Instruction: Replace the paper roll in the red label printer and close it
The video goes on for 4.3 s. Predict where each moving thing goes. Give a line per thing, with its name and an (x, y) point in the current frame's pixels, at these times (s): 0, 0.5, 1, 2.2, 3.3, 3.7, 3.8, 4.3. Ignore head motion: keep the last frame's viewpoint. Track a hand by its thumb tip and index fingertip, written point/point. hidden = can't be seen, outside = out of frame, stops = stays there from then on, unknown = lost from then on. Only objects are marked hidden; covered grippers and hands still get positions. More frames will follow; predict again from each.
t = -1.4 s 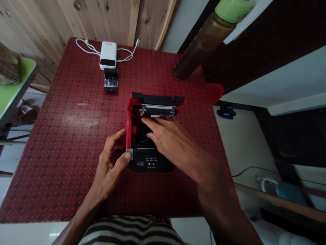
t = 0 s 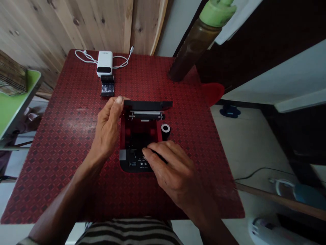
left hand: (121, 96)/(132, 104) (123, 109)/(129, 108) (124, 110)/(129, 108) (124, 110)/(130, 108) (127, 136)/(121, 117) (128, 141)/(122, 122) (127, 141)/(123, 123) (123, 143)/(121, 128)
right hand: (151, 151)/(141, 152) (154, 141)/(145, 142) (148, 142)/(142, 147) (152, 139)/(138, 142) (153, 157)/(142, 154) (152, 156)/(143, 154) (151, 156)/(143, 153) (160, 159)/(156, 144)

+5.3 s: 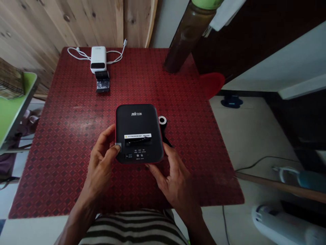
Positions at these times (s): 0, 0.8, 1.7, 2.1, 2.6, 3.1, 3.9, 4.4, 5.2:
black paper roll with white end: hidden (135, 127) (134, 126) (134, 123) (199, 134) (196, 106) (164, 158) stops
black paper roll with white end: (162, 122) (162, 122) (162, 122) (162, 122) (162, 122) (162, 122) (162, 122) (162, 122) (175, 122)
right hand: (149, 161)/(157, 142) (156, 129)/(149, 119) (140, 125)/(136, 129) (139, 126)/(137, 129) (190, 137)/(198, 132) (188, 109)/(193, 104) (162, 160)/(158, 153) (180, 137)/(175, 130) (168, 134)/(161, 119)

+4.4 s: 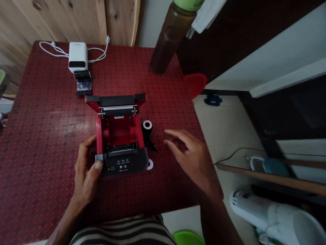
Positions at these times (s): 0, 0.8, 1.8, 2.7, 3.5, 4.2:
black paper roll with white end: (147, 128) (154, 133) (119, 135) (116, 136) hidden hidden
left hand: (101, 156)/(100, 137) (101, 157)/(100, 137) (104, 158)/(100, 137) (97, 153)/(98, 135) (105, 136)/(92, 115) (107, 144)/(101, 126)
right hand: (165, 142)/(160, 135) (147, 148)/(142, 129) (122, 130)/(116, 132) (124, 142)/(121, 153) (134, 158)/(125, 159) (129, 161)/(125, 154)

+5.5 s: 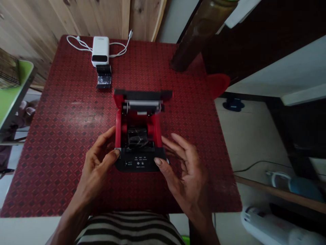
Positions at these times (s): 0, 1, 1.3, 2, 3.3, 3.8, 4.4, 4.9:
black paper roll with white end: hidden hidden hidden hidden (167, 164) (191, 163) (136, 133) (133, 130)
black paper roll with white end: (138, 135) (131, 130) (131, 128) (162, 127) (163, 120) stops
right hand: (155, 157)/(168, 135) (137, 124)/(128, 123) (138, 124)/(129, 121) (160, 135)/(160, 123) (163, 169)/(166, 157) (174, 166)/(177, 156) (145, 136)/(135, 137) (139, 128)/(132, 131)

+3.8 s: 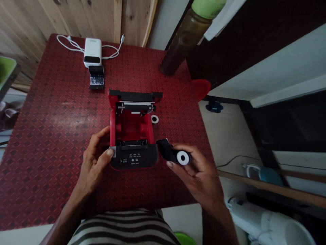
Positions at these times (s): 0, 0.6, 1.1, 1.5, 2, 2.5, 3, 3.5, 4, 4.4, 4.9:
black paper roll with white end: (180, 157) (131, 132) (127, 129) (128, 129) (127, 129) (130, 130) hidden hidden hidden hidden hidden
left hand: (114, 145)/(112, 127) (114, 146)/(112, 129) (114, 145)/(113, 128) (114, 145)/(113, 128) (112, 145)/(112, 129) (112, 96)/(116, 90) (120, 131)/(111, 113) (122, 137)/(116, 118) (115, 145)/(112, 125) (116, 144)/(113, 126) (121, 144)/(117, 124)
right hand: (166, 161)/(168, 151) (138, 134)/(129, 135) (132, 127)/(125, 130) (134, 127)/(122, 127) (130, 133)/(127, 143) (140, 140)/(135, 149) (145, 147)/(139, 150) (141, 149)/(137, 153) (148, 161)/(160, 140) (140, 162)/(151, 143) (144, 159)/(154, 142)

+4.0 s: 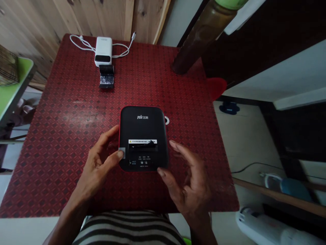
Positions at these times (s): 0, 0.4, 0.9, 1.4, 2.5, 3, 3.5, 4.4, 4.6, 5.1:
black paper roll with white end: hidden hidden hidden (145, 140) (140, 130) (139, 126) (151, 135) (173, 154) stops
black paper roll with white end: (167, 121) (167, 121) (167, 121) (167, 121) (167, 121) (167, 121) (167, 121) (167, 121) (167, 121) (183, 119)
left hand: (124, 146)/(121, 126) (126, 145)/(123, 126) (131, 145)/(126, 125) (131, 144)/(127, 123) (129, 147)/(125, 126) stops
right hand: (158, 165)/(172, 144) (148, 164)/(161, 146) (153, 162)/(164, 145) (152, 161)/(164, 143) (144, 129)/(137, 129) (145, 127)/(137, 121) unknown

